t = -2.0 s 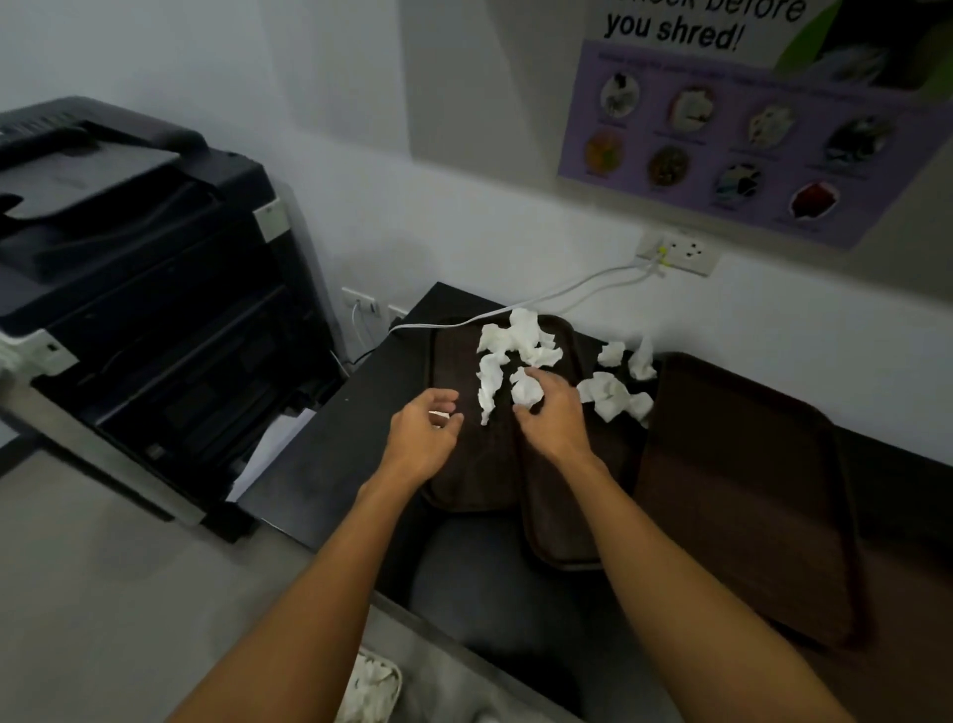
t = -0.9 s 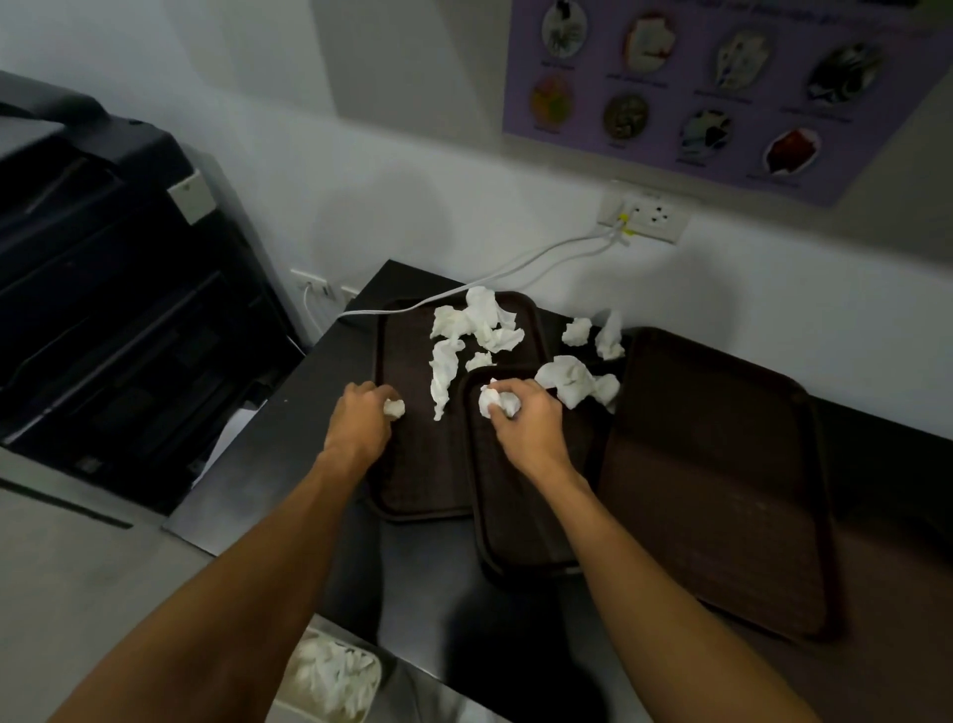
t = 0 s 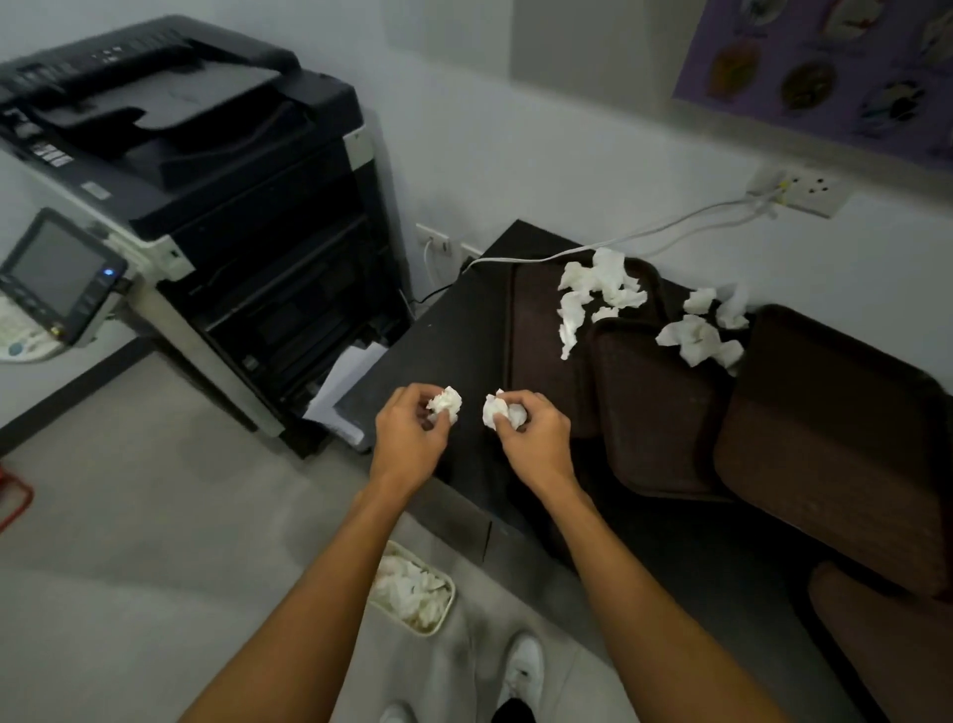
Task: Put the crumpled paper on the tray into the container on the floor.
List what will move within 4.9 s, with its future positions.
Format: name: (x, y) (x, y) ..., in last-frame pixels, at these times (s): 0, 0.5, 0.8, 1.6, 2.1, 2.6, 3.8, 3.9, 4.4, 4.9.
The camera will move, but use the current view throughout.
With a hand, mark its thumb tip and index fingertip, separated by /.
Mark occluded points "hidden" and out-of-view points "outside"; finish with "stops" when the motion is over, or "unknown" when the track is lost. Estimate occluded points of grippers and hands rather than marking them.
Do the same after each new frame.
crumpled white paper ball: (502, 411) (370, 513) (358, 544) (394, 568) (415, 585) hidden hidden hidden hidden hidden
small crumpled white paper: (445, 402) (308, 512) (297, 550) (352, 584) (372, 577) hidden hidden hidden hidden hidden
left hand: (446, 413)/(445, 398) (308, 522)/(303, 505) (296, 555)/(291, 542) (353, 582)/(349, 577) (375, 577)/(370, 569) (375, 596)/(370, 582) (375, 425)/(368, 395) (416, 409)/(409, 376) (602, 360)/(599, 329) (697, 331)/(689, 309)
right hand: (499, 416)/(496, 403) (369, 518)/(367, 502) (355, 554)/(350, 540) (386, 576)/(388, 560) (418, 595)/(420, 568) (407, 590)/(408, 568) (417, 430)/(443, 374) (460, 417)/(489, 362) (657, 389)/(682, 344) (741, 362)/(748, 332)

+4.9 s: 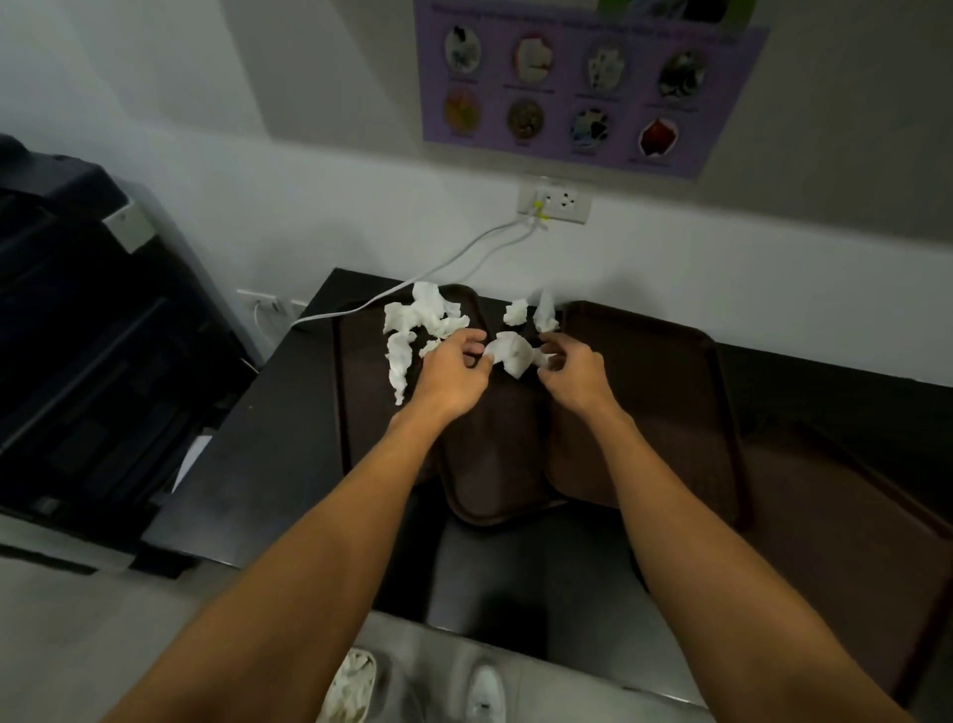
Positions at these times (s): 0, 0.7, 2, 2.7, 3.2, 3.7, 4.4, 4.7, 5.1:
pointed crumpled white paper: (542, 358) (540, 359) (577, 356) (444, 392) (239, 545) (181, 656) (287, 665) (295, 672) (332, 673)
small crumpled white paper: (493, 350) (493, 350) (522, 365) (396, 401) (195, 554) (151, 675) (249, 696) (250, 708) (265, 703)
left hand: (491, 356)/(483, 335) (495, 353)/(490, 338) (526, 370)/(526, 361) (396, 401)/(391, 387) (178, 561)/(176, 542) (145, 677)/(136, 663) (248, 692)/(247, 686) (248, 702)/(248, 698) (265, 699)/(262, 693)
right hand: (543, 370)/(544, 340) (543, 368)/(532, 360) (581, 361)/(587, 344) (446, 402)/(450, 376) (246, 557)/(243, 530) (189, 668)/(179, 648) (283, 675)/(286, 659) (292, 679)/(289, 666) (341, 681)/(340, 654)

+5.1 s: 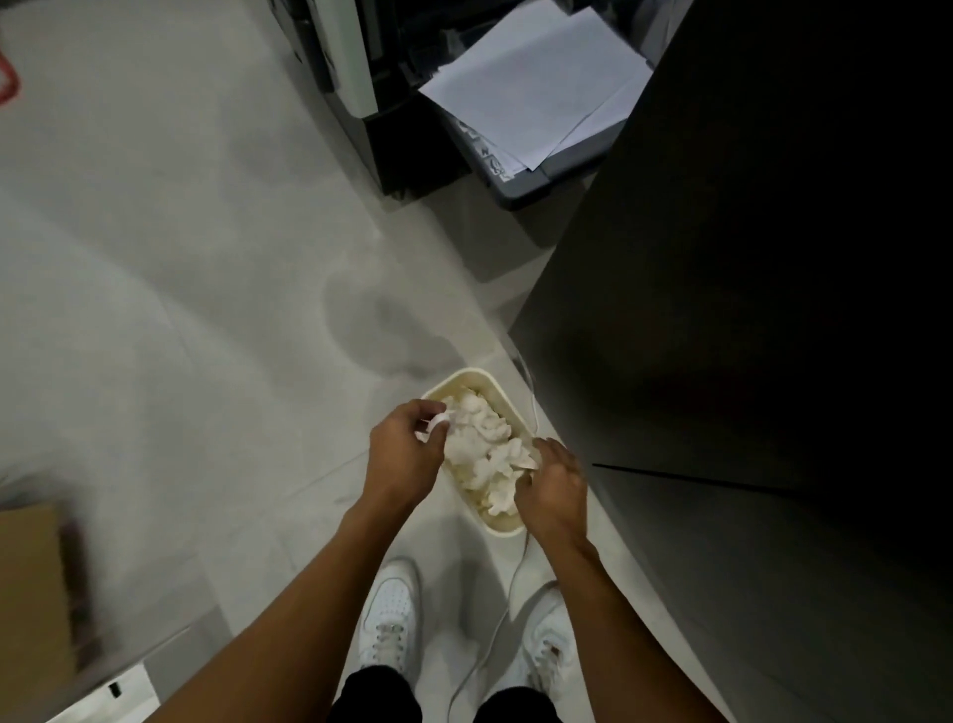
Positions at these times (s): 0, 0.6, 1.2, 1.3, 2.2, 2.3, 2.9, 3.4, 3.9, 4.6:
left hand: (445, 420)/(443, 409) (483, 467)/(485, 447) (513, 461)/(532, 442) (556, 442)/(580, 418) unknown
right hand: (524, 478)/(536, 444) (539, 499)/(547, 467) (628, 518)/(648, 424) (720, 535)/(733, 402) unknown

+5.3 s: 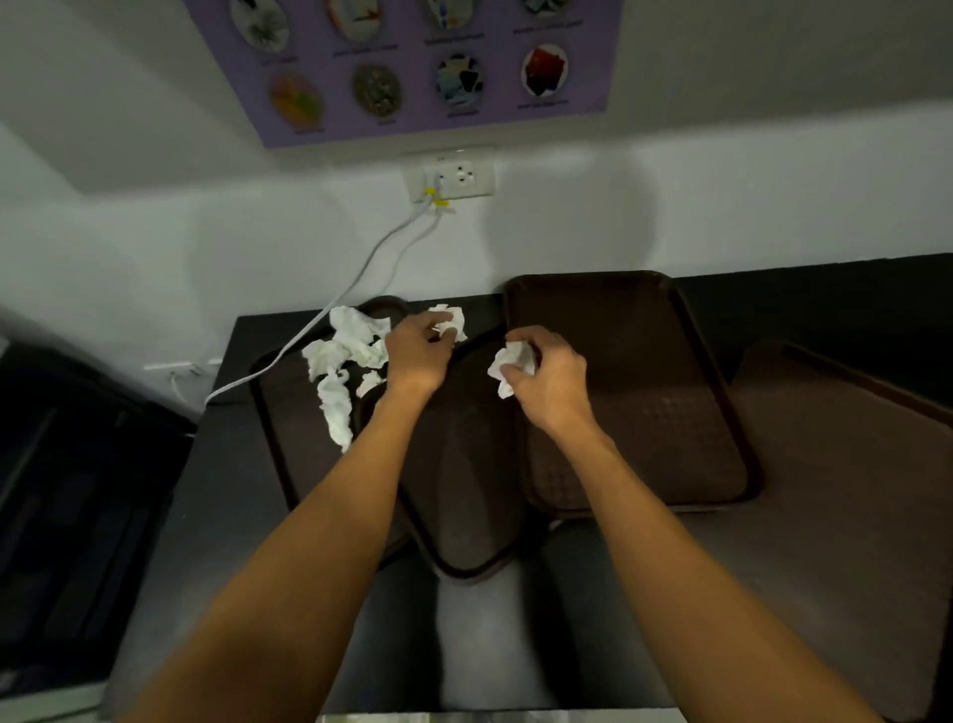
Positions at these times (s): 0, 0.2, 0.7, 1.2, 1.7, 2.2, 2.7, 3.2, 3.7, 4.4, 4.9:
large crumpled white paper: (511, 365) (480, 379) (348, 503) outside outside outside outside outside hidden hidden hidden
oblong crumpled white paper: (448, 322) (412, 353) (262, 518) outside outside outside outside outside outside hidden hidden
left hand: (450, 332)/(450, 321) (413, 364)/(412, 351) (256, 549)/(251, 529) outside outside outside outside outside outside outside outside
right hand: (507, 368)/(510, 337) (475, 383)/(476, 351) (337, 507)/(334, 468) outside/(109, 714) outside outside outside outside/(374, 712) outside/(385, 708) outside outside

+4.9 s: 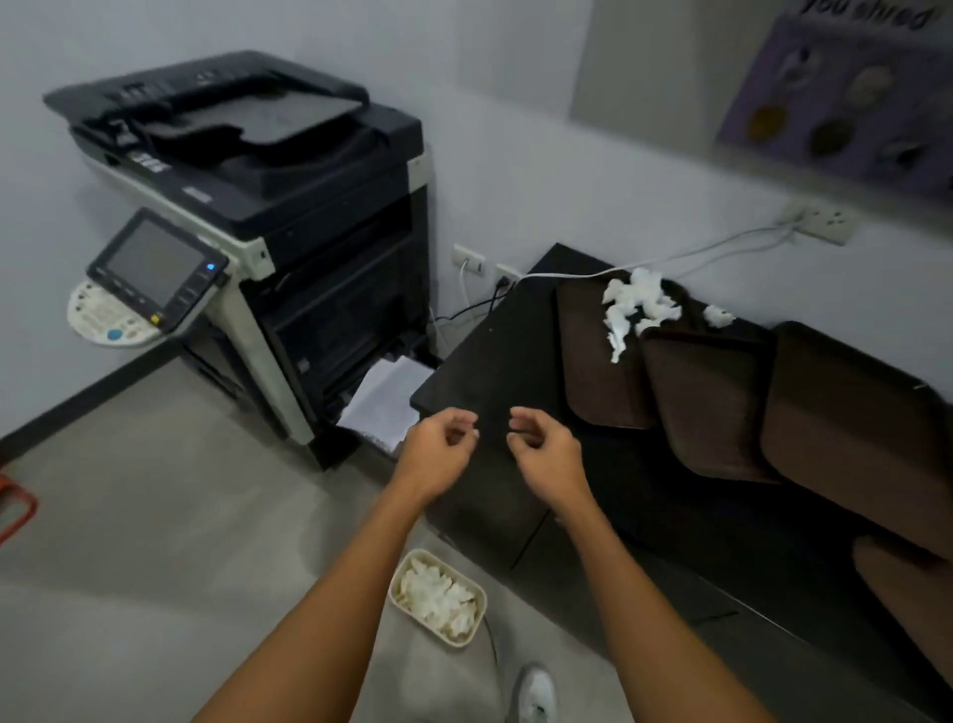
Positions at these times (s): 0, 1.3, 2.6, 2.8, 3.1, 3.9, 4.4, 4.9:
small white paper scrap: (646, 325) (645, 323) (685, 316) (675, 318) (650, 322) (496, 417) (446, 491) (450, 534)
long twisted white paper: (616, 331) (616, 331) (620, 336) (616, 343) (604, 349) (463, 434) (409, 514) (407, 547)
left hand: (476, 434)/(477, 421) (624, 299)/(626, 292) (612, 338)/(627, 323) (612, 344)/(619, 332) (598, 343)/(604, 337) (456, 429)/(459, 416) (402, 509)/(405, 496) (406, 546)/(405, 538)
right hand: (511, 439)/(510, 414) (648, 317)/(645, 305) (690, 306)/(693, 299) (684, 310)/(686, 304) (657, 313)/(659, 305) (493, 416)/(495, 405) (439, 494)/(439, 478) (443, 536)/(441, 527)

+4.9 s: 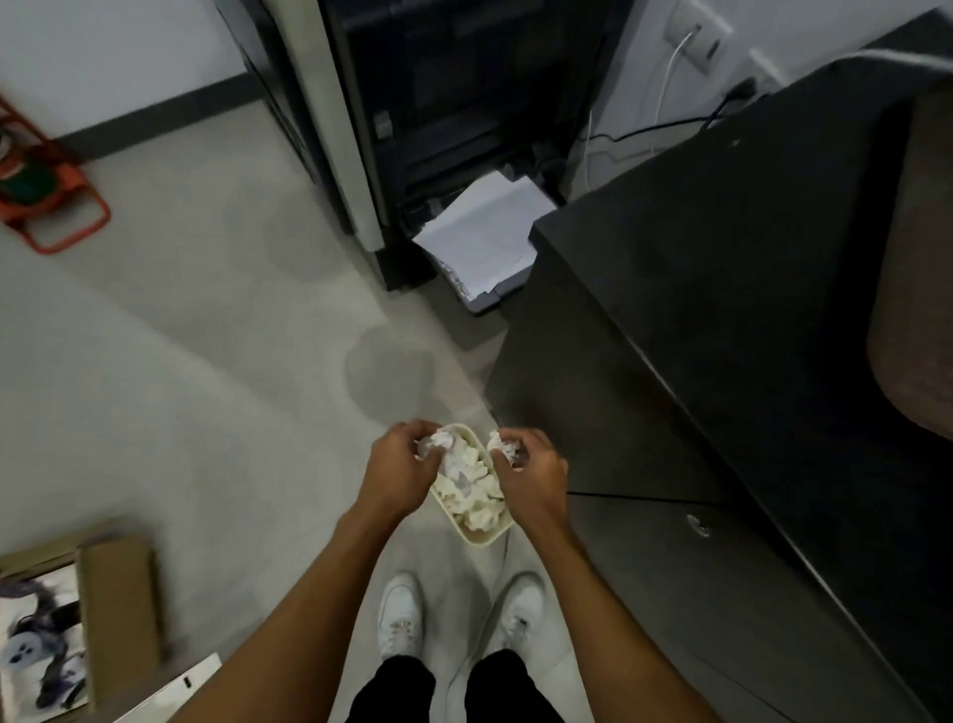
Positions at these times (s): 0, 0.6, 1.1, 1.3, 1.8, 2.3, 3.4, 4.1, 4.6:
small white paper scrap: (505, 447) (468, 469) hidden hidden hidden hidden hidden hidden hidden
long twisted white paper: (442, 449) (421, 467) (460, 468) (465, 471) hidden hidden hidden hidden hidden
left hand: (442, 447)/(444, 434) (419, 463)/(417, 456) (458, 467)/(459, 455) (459, 473)/(461, 461) (453, 479)/(457, 462) (540, 411)/(553, 379) outside outside outside
right hand: (497, 453)/(498, 439) (459, 472)/(465, 457) (499, 505)/(497, 478) (503, 507)/(499, 477) (496, 506)/(495, 477) (614, 459)/(614, 404) outside outside outside

